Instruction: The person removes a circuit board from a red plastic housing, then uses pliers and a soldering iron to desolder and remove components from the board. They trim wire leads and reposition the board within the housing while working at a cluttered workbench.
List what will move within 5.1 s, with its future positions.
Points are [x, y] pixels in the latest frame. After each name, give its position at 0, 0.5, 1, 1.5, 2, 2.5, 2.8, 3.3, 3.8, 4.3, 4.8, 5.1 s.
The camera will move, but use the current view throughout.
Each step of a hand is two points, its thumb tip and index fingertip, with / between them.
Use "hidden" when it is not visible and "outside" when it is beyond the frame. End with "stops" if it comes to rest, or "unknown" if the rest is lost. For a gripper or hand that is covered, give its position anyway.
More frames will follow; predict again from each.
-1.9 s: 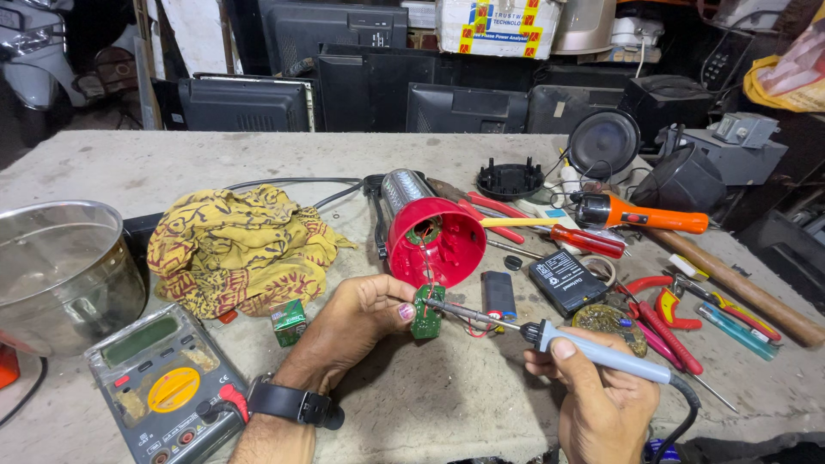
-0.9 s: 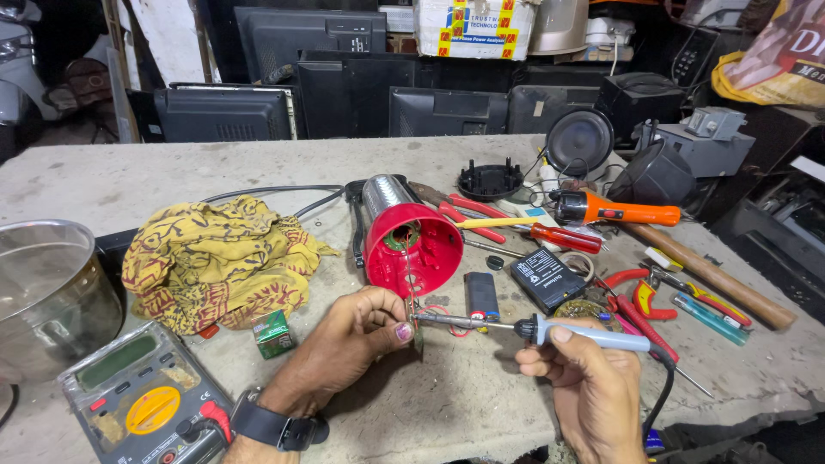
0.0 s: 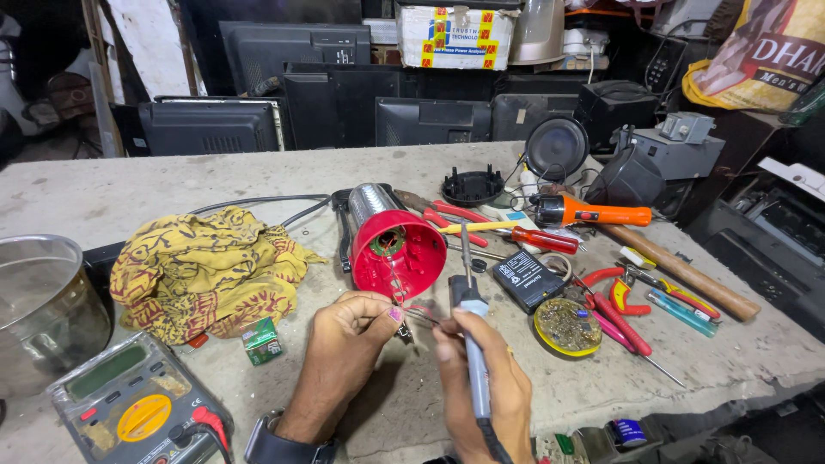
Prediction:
grey-blue soldering iron: [472, 322] [523, 344] [555, 346] [532, 336] [509, 330] [507, 334] [512, 344] [537, 343] [472, 284] [485, 279] [481, 282] [474, 283]
left hand: [396, 316]/[399, 319] [375, 321]/[385, 326] [371, 320]/[376, 330] [371, 319]/[377, 328] [370, 320]/[377, 326] [369, 319]/[374, 324] [372, 319]/[373, 326] [367, 315]/[371, 324] [357, 303]/[361, 311] [350, 312]/[347, 310] [367, 314]/[372, 299] [397, 326]/[398, 315]
right hand: [443, 349]/[458, 312] [525, 379]/[547, 335] [585, 356]/[566, 337] [553, 337]/[541, 327] [523, 329]/[509, 325] [524, 334]/[510, 329] [525, 345]/[513, 336] [560, 367]/[550, 326] [426, 323]/[462, 272] [438, 321]/[478, 270] [435, 322]/[476, 270] [430, 328]/[470, 272]

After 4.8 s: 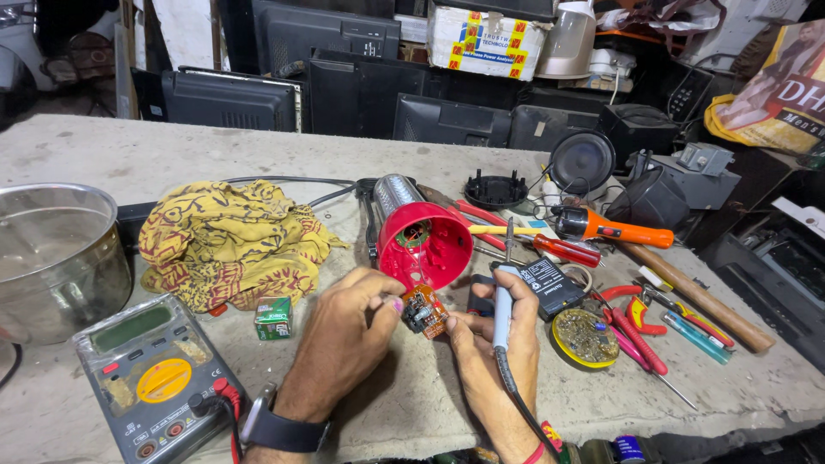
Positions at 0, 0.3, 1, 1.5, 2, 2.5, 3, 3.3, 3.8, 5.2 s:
grey-blue soldering iron: [505, 286] [498, 287] [485, 293] [502, 300] [536, 331] [531, 335] [531, 334] [529, 326] [534, 323] [532, 339]
small green and orange circuit board: [424, 312] [425, 316] [406, 321] [408, 317] [414, 315] [412, 316] [414, 316] [414, 321] [415, 321] [402, 318]
left hand: [388, 305]/[394, 291] [418, 321]/[419, 310] [390, 314]/[402, 315] [391, 309]/[406, 308] [393, 311]/[405, 307] [393, 312]/[405, 309] [392, 311]/[409, 309] [403, 323]/[414, 305] [392, 314]/[411, 303] [390, 309]/[402, 311]
right hand: [454, 322]/[500, 274] [449, 327]/[495, 275] [448, 340]/[480, 290] [460, 337]/[502, 301] [494, 357]/[537, 333] [489, 361]/[534, 335] [483, 362]/[532, 333] [484, 357]/[528, 326] [491, 351]/[533, 322] [489, 365]/[532, 338]

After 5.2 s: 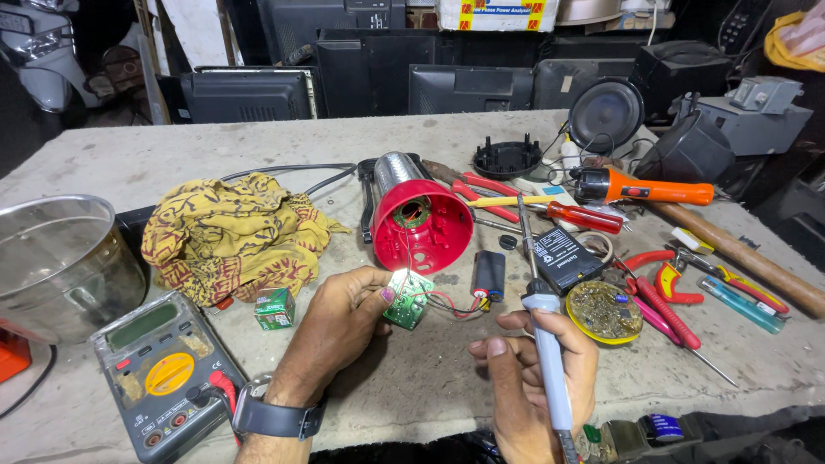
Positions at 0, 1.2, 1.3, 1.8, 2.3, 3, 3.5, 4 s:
grey-blue soldering iron: [544, 314] [500, 262] [501, 260] [503, 261] [510, 263] [522, 265] [798, 408] outside
small green and orange circuit board: [407, 299] [440, 289] [441, 289] [436, 292] [435, 294] [434, 300] [424, 304] [394, 301]
left hand: [394, 291]/[408, 292] [431, 282]/[422, 270] [426, 278]/[419, 270] [417, 307]/[426, 265] [412, 319]/[420, 251] [435, 330]/[437, 267] [427, 342]/[417, 275] [397, 330]/[392, 268]
right hand: [498, 343]/[544, 314] [458, 307]/[500, 251] [461, 301]/[504, 246] [465, 301]/[505, 249] [467, 303]/[510, 252] [477, 303]/[528, 254] outside/[813, 408] outside

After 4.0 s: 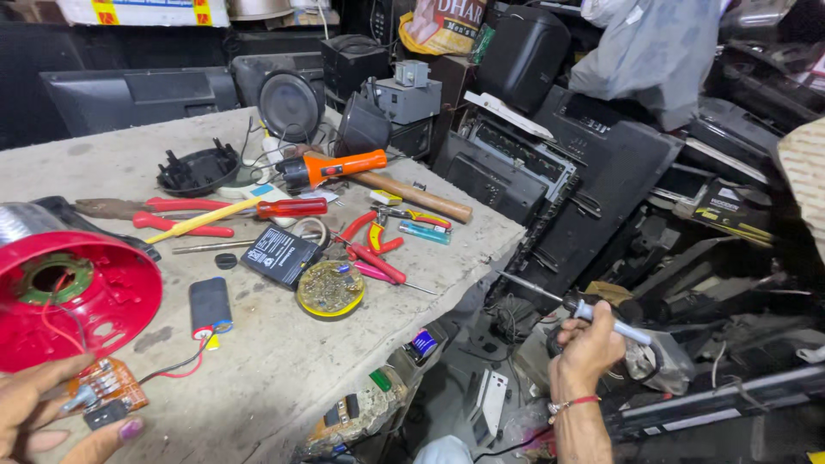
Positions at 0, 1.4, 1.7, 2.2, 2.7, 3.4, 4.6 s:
grey-blue soldering iron: [583, 311] [476, 311] stops
small green and orange circuit board: [106, 391] [114, 374] [116, 374] [118, 376] [127, 378] [117, 371] [106, 373]
red and yellow cutting pliers: [392, 220] [392, 220] [392, 220] [392, 220] [394, 200] [396, 175] [346, 285]
screwdriver with slim red handle: [370, 258] [362, 259] [382, 231] [346, 229] [289, 213] stops
left hand: [128, 422]/[84, 351] [139, 413]/[104, 334] [141, 414]/[110, 334] [140, 414]/[109, 335] [145, 413]/[117, 338] [141, 406]/[105, 331] [152, 396]/[81, 331]
right hand: [608, 303]/[589, 309] [387, 275]/[400, 253] [419, 232]/[428, 223] [388, 224]/[388, 217] [364, 222]/[372, 216] [432, 122]/[435, 130] [323, 317]/[352, 233]

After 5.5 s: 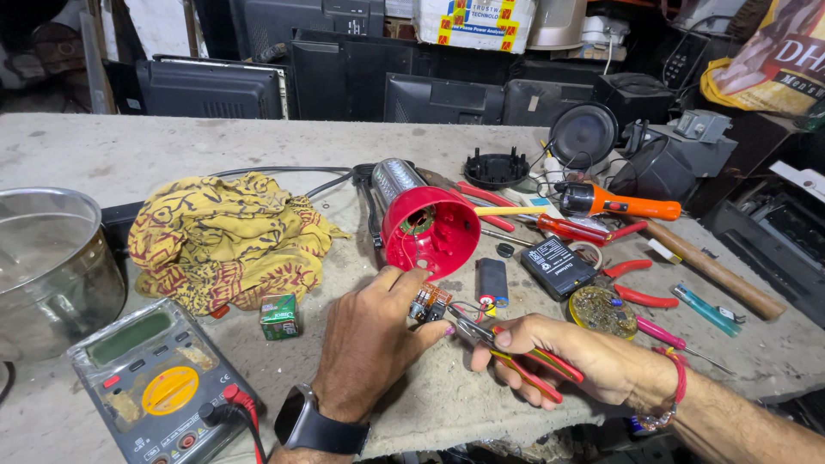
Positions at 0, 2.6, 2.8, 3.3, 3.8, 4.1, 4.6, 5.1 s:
small green and orange circuit board: [429, 304] [426, 304] [427, 305] [428, 305] [436, 307] [436, 308] [428, 304] [398, 295]
red and yellow cutting pliers: [505, 349] hidden [522, 380] [501, 346] [498, 345] [489, 348] [512, 352] [519, 359]
left hand: [446, 333]/[424, 274] [445, 334]/[422, 277] [447, 335]/[422, 278] [447, 334]/[422, 279] [444, 332]/[418, 278] [445, 332]/[419, 277] [446, 329]/[425, 268] [421, 317]/[408, 269]

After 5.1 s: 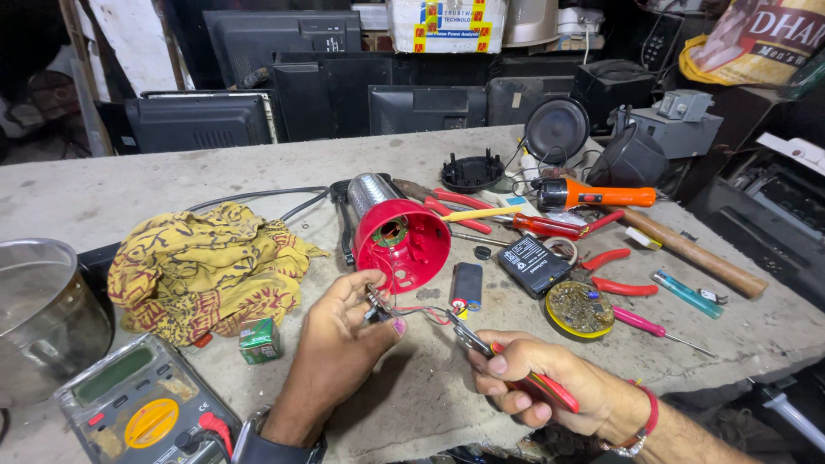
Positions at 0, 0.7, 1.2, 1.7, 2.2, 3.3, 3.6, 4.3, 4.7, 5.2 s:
small green and orange circuit board: [378, 307] [380, 319] [386, 317] [389, 310] [397, 314] [396, 316] [404, 316] [398, 312] stops
red and yellow cutting pliers: [500, 360] [455, 391] [452, 377] [477, 355] [464, 353] [472, 335] [472, 331] [450, 345] [445, 345] [435, 339]
left hand: [401, 326]/[387, 280] [362, 329]/[381, 294] [376, 314]/[389, 294] [397, 322]/[396, 305] [387, 295]/[397, 310] [412, 306]/[402, 324] [397, 289]/[403, 315] [387, 289]/[402, 307] [391, 296]/[401, 312] [387, 301]/[398, 312]
right hand: [497, 369]/[494, 368] [459, 428]/[467, 374] [456, 414]/[467, 366] [467, 394]/[480, 360] [447, 371]/[461, 368] [457, 339]/[474, 345] [457, 333]/[476, 341] [444, 382]/[464, 334] [439, 378]/[466, 336] [432, 369]/[462, 338]

